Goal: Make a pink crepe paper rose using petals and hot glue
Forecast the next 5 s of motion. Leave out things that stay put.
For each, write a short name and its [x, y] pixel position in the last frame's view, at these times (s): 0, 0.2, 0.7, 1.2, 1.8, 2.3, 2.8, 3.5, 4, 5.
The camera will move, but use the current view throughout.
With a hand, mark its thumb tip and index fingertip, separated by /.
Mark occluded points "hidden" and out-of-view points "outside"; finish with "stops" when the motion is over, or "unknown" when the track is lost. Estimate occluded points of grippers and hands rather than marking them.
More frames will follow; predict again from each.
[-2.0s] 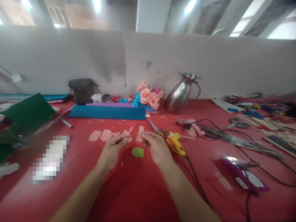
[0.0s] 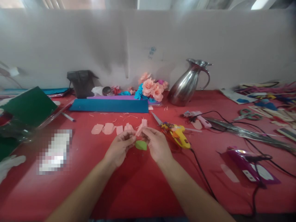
left hand: [137, 136]/[136, 133] [138, 137]/[136, 133] [138, 136]/[137, 134] [138, 136]/[136, 135] [134, 133]/[136, 136] [136, 137]/[137, 139] stops
right hand: [142, 129]/[141, 129] [142, 129]/[141, 129] [142, 129]/[142, 129] [142, 130]/[141, 129] [139, 131]/[139, 132] [139, 132]/[139, 135] [139, 132]/[138, 134] [139, 133]/[139, 129] stops

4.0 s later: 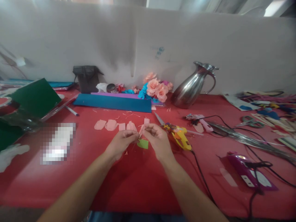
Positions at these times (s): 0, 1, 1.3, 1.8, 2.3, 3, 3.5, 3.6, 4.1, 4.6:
wire stem with rolled pink paper bud: [141, 133] [141, 133] [140, 133] [140, 133] [134, 134] [135, 136] [134, 136] [134, 136] [134, 129] [131, 132]
left hand: [141, 134]/[142, 138] [141, 137]/[140, 138] [143, 137]/[140, 138] [142, 138]/[139, 137] [136, 131]/[134, 132] [137, 134]/[132, 135] [136, 135]/[132, 135] [136, 134]/[132, 134] [134, 129]/[134, 128] [127, 122]/[130, 124]
right hand: [142, 131]/[143, 127] [142, 132]/[143, 126] [142, 133]/[143, 126] [149, 126]/[151, 123] [134, 137]/[133, 138] [133, 138]/[131, 140] [132, 140]/[131, 141] [133, 140]/[131, 141] [133, 139]/[132, 140] [132, 142]/[131, 143]

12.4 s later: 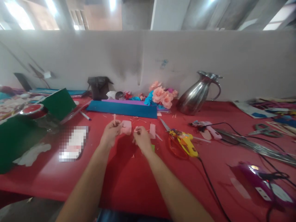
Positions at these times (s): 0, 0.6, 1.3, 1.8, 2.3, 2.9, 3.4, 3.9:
wire stem with rolled pink paper bud: [115, 120] [131, 128] [142, 143] [143, 143] [144, 144] stops
pink crepe paper petal: [126, 128] [140, 137] [144, 159] stops
yellow hot glue gun: [186, 142] [186, 142] [185, 142] [196, 150] [170, 171] [157, 169] stops
left hand: [124, 123]/[121, 124] [139, 137]/[138, 137] [142, 154]/[142, 155] [141, 156]/[142, 155] [140, 156]/[141, 154] stops
right hand: [135, 131]/[135, 130] [142, 139]/[142, 140] [183, 143]/[189, 140] [191, 149]/[192, 149] [169, 177]/[169, 182] [159, 173]/[157, 172] [160, 172]/[159, 171] [162, 171]/[161, 172]

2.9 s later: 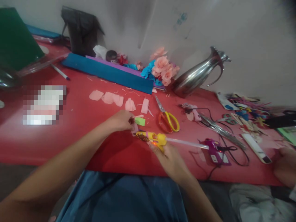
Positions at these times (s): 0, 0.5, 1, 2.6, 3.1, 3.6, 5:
yellow hot glue gun: [155, 139] [156, 137] [159, 137] hidden [199, 111] stops
scissors with yellow and red handles: [164, 113] [164, 113] [164, 113] [164, 113] [173, 112] [132, 88] [129, 82]

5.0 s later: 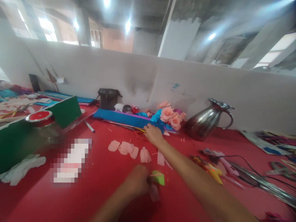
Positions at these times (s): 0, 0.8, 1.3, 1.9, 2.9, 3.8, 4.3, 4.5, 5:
wire stem with rolled pink paper bud: [155, 175] [155, 176] [153, 175] [150, 174] [156, 156] [154, 159] stops
pink crepe paper petal: [154, 193] [155, 194] [155, 189] [155, 184] [163, 157] [160, 158] [159, 158] [159, 158] [161, 160]
folded blue crepe paper: [128, 121] [127, 124] [126, 124] [131, 127] stops
right hand: [145, 132]/[145, 130] [144, 139]/[145, 137] [152, 134]/[149, 133] [155, 180]/[155, 183] [166, 157]/[163, 158] [163, 158]/[160, 158] [163, 159]/[160, 158] [163, 159]/[161, 159] [160, 163]/[160, 163]

